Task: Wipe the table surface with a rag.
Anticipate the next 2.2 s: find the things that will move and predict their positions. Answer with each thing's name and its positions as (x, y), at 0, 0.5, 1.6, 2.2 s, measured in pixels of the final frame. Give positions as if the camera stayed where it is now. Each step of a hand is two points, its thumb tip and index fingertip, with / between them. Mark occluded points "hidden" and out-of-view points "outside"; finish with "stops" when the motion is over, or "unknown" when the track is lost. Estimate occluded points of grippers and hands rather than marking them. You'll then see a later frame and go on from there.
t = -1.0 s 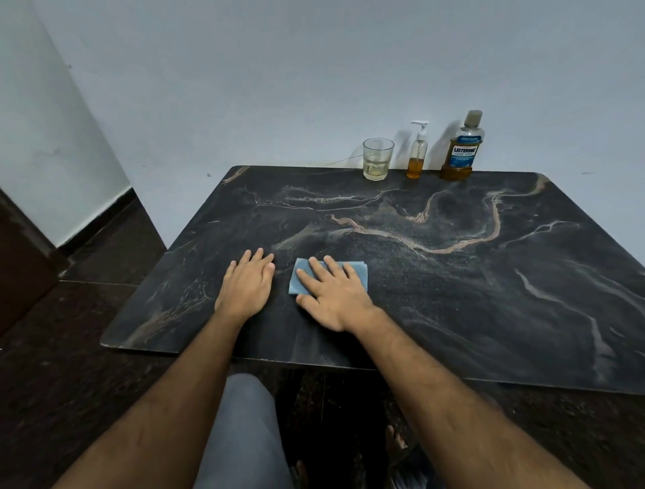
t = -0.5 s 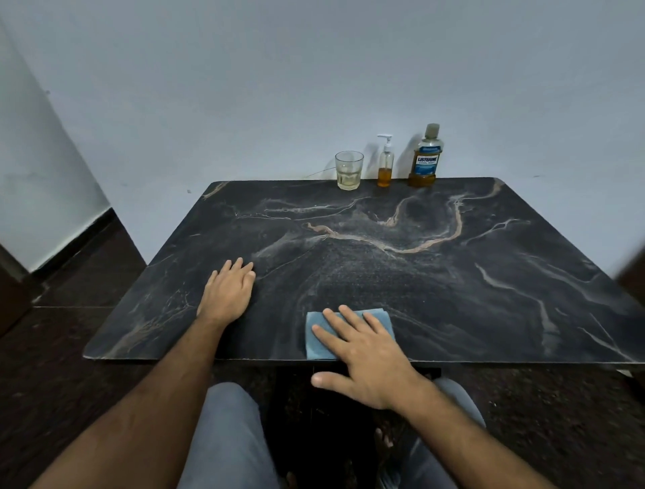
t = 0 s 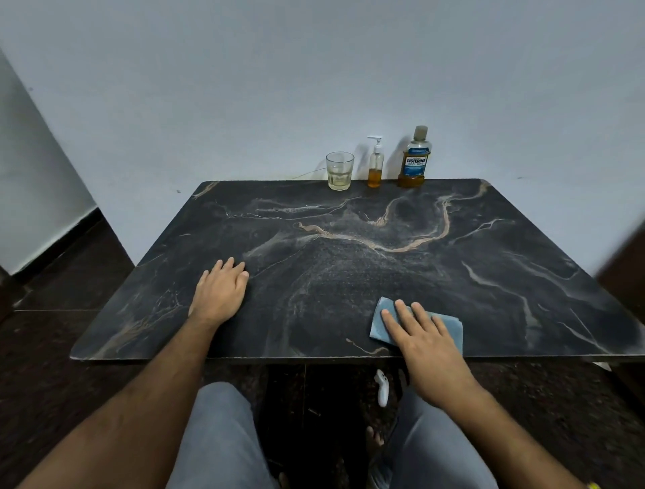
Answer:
blue rag: (416, 326) (382, 294) (302, 190) (297, 184)
left hand: (242, 271)/(240, 261) (261, 282)/(262, 270) (274, 192)/(278, 192) (275, 180)/(277, 181)
right hand: (406, 363)/(385, 300) (389, 294)/(380, 284) (322, 191)/(323, 194) (318, 189)/(318, 185)

